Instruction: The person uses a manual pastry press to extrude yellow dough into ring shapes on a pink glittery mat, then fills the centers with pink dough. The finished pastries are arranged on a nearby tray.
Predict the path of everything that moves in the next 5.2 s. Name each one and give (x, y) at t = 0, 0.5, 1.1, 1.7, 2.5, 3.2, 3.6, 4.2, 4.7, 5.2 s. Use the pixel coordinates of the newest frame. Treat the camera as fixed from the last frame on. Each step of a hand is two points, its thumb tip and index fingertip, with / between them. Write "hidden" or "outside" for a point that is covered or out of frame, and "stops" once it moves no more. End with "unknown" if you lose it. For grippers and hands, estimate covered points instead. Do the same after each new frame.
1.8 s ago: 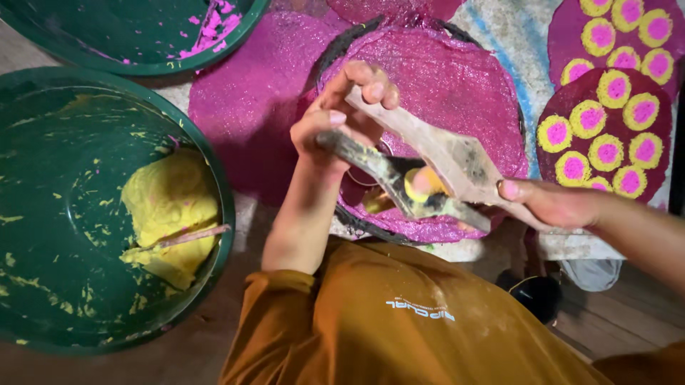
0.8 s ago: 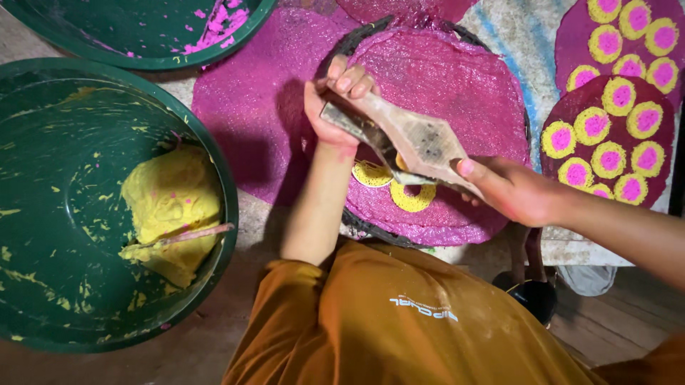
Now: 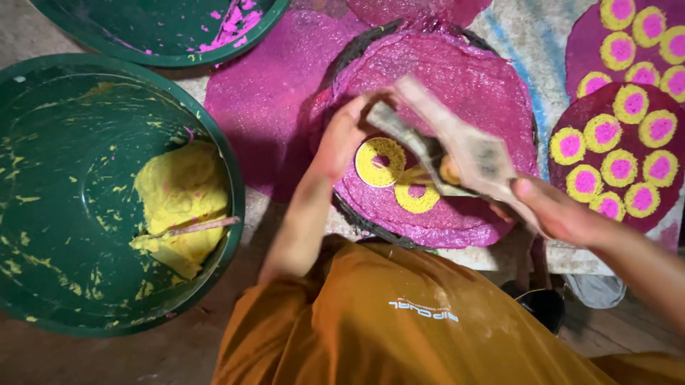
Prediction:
wooden pastry press with brass barrel: (462, 166) (552, 169) (567, 178) (573, 183) (569, 183) (567, 181) (560, 167) (446, 138) (389, 92) (394, 76)
white ring mold: (380, 161) (387, 162) (387, 158) (386, 163) (386, 164) (387, 165) (387, 119) (381, 113) stops
left hand: (362, 117)/(382, 90) (390, 188)/(383, 128) (410, 158)/(402, 147) (372, 152)/(373, 148) (379, 191)/(382, 133) (390, 194)/(391, 132) (388, 149)/(367, 74) (373, 67)/(383, 30) (278, 27)/(305, 39) (296, 11)/(313, 25)
right hand: (519, 182)/(491, 199) (610, 225)/(538, 194) (614, 238)/(550, 201) (617, 245)/(554, 201) (608, 244)/(550, 211) (605, 241)/(552, 217) (600, 225)/(538, 187) (501, 159)/(460, 183) (434, 100)/(442, 140) (430, 90)/(437, 112)

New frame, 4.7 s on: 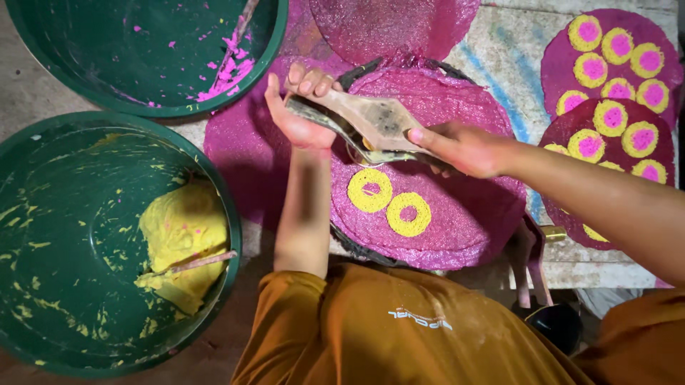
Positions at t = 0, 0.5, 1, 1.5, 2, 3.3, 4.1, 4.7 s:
wooden pastry press with brass barrel: (377, 126) (380, 111) (424, 117) (551, 145) (590, 185) (406, 175) (376, 148) (428, 139)
white ring mold: (369, 145) (369, 145) (369, 145) (387, 144) (368, 191) stops
left hand: (272, 75)/(296, 85) (287, 60)/(303, 72) (327, 81)/(351, 75) (392, 162)/(372, 103) (333, 114)/(334, 95) (317, 109)/(338, 109) (290, 98)/(301, 116) (336, 108)/(349, 98)
right hand: (418, 132)/(431, 166) (414, 123)/(424, 141) (467, 125)/(468, 142) (603, 183)/(533, 174) (628, 233)/(555, 205) (444, 173)/(435, 205) (411, 158)/(420, 163) (472, 147)/(474, 162)

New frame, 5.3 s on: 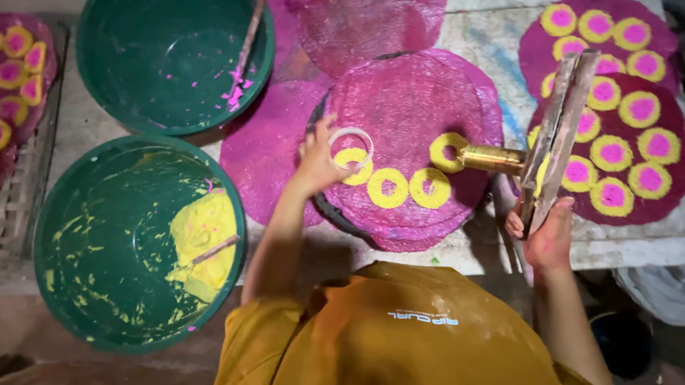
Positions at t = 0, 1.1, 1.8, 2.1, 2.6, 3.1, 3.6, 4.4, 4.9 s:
wooden pastry press with brass barrel: (544, 166) (407, 355) (43, 284) (60, 294) (46, 304) (37, 304) (49, 296) (89, 247) (101, 245)
white ring mold: (350, 149) (329, 87) stops
wooden spatula with yellow dough: (213, 251) (213, 251) (213, 251) (150, 224) (177, 246) (157, 255) (165, 241) (107, 226) (80, 262)
left hand: (357, 170)/(333, 113) (377, 352)/(395, 334) (83, 307)/(63, 288) (67, 295)/(38, 287) (47, 303)/(21, 296) (45, 303)/(20, 293) (57, 291)/(25, 284) (106, 260)/(67, 233) (119, 258)/(84, 235)
right hand: (573, 198)/(519, 199) (480, 369)/(482, 338) (115, 239)/(77, 221) (158, 224)/(162, 217) (194, 247)/(180, 245) (168, 257)/(146, 257) (180, 240)/(174, 234) (115, 224)/(121, 214) (109, 256)/(93, 253)

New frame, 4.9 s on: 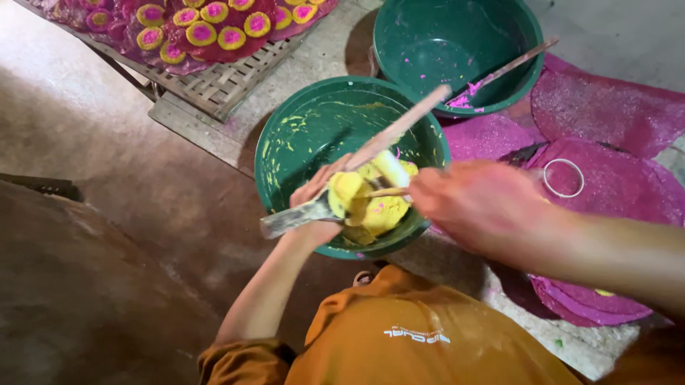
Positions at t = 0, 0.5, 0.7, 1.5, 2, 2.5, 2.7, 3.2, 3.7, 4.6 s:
wooden pastry press with brass barrel: (351, 182) (336, 181) (346, 176) (296, 159) (296, 149) (293, 147) (340, 164) (323, 183) (310, 166) (300, 134)
wooden spatula with yellow dough: (391, 192) (381, 177) (370, 188) (377, 168) (359, 191) (359, 180) (377, 175) (365, 192) (374, 178) (393, 130)
left hand: (353, 200)/(348, 166) (345, 189)/(335, 152) (356, 196)/(353, 156) (318, 170)/(303, 146) (321, 158)/(300, 132) (319, 159)/(264, 120) (343, 176)/(314, 137) (337, 202)/(329, 165) (328, 181)/(316, 147) (323, 160)/(313, 132)
right hand: (440, 207)/(427, 197) (464, 187)/(437, 175) (406, 194)/(400, 189) (442, 195)/(419, 171) (389, 208)/(372, 187) (391, 201)/(378, 187) (396, 187)/(390, 183) (429, 199)/(415, 192) (416, 194)/(399, 178) (425, 153)/(411, 129)

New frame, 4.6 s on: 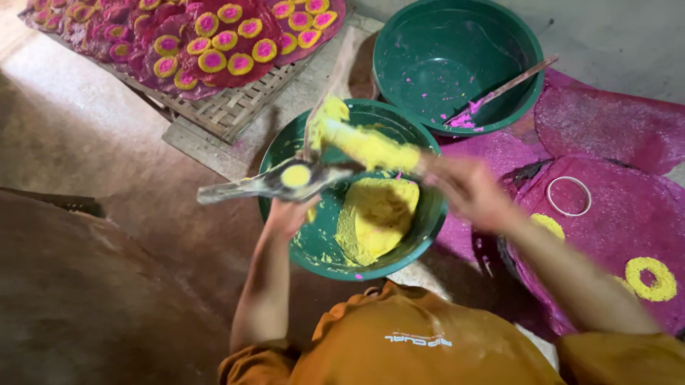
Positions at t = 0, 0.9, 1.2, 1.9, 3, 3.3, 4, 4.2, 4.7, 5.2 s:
wooden pastry press with brass barrel: (303, 163) (290, 163) (254, 181) outside outside outside (646, 318) (661, 306) (627, 271) (626, 272)
white ring mold: (569, 196) (569, 196) (569, 196) (569, 196) (569, 196) (581, 263) (576, 271) stops
round tray lined with pink mesh mat: (601, 246) (601, 246) (601, 246) (601, 246) (596, 272) (623, 259) stops
wooden spatula with yellow dough: (394, 156) (335, 165) (370, 224) (387, 235) stops
left hand: (326, 188)/(316, 161) (308, 198)/(304, 175) (287, 216)/(290, 203) outside/(599, 353) (504, 232)/(500, 219) (558, 293)/(560, 266) (590, 212)/(638, 209) (602, 219)/(642, 205) (549, 195)/(565, 189) (553, 197)/(562, 195)
right hand: (424, 181)/(408, 158) (367, 183)/(356, 168) (387, 223)/(377, 191) outside outside outside outside/(635, 356) outside/(663, 365) (684, 297)/(644, 321) (674, 294)/(655, 323)

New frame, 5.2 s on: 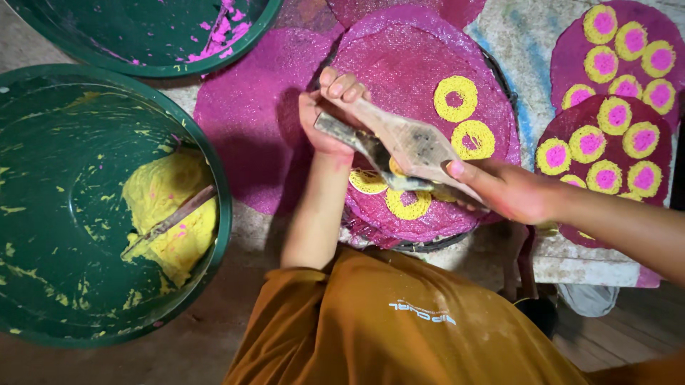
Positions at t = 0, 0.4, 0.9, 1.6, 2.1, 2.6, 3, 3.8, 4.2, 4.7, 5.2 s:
wooden pastry press with brass barrel: (409, 156) (394, 144) (485, 155) (536, 170) (536, 173) (534, 177) (529, 168) (375, 94) (369, 93) (343, 93) (459, 54)
white ring mold: (369, 172) (369, 172) (369, 172) (371, 169) (373, 167) (372, 170) (351, 114) (340, 118) stops
left hand: (317, 90)/(322, 86) (291, 69)/(305, 74) (371, 161)/(358, 107) (380, 195)/(375, 143) (381, 178)/(393, 151) (381, 196)/(368, 136) (362, 136)/(336, 77) (242, 28)/(277, 31) (263, 44)/(278, 50) (229, 31)/(255, 43) (356, 88)/(333, 53)
right hand: (449, 166)/(450, 186) (430, 165)/(415, 169) (550, 183)/(498, 187) (590, 222)/(516, 204) (586, 225)/(510, 201) (582, 228)/(512, 205) (576, 220)/(516, 206) (422, 95)/(423, 144) (403, 100)/(424, 136) (379, 105)/(381, 127) (512, 75)/(487, 106)

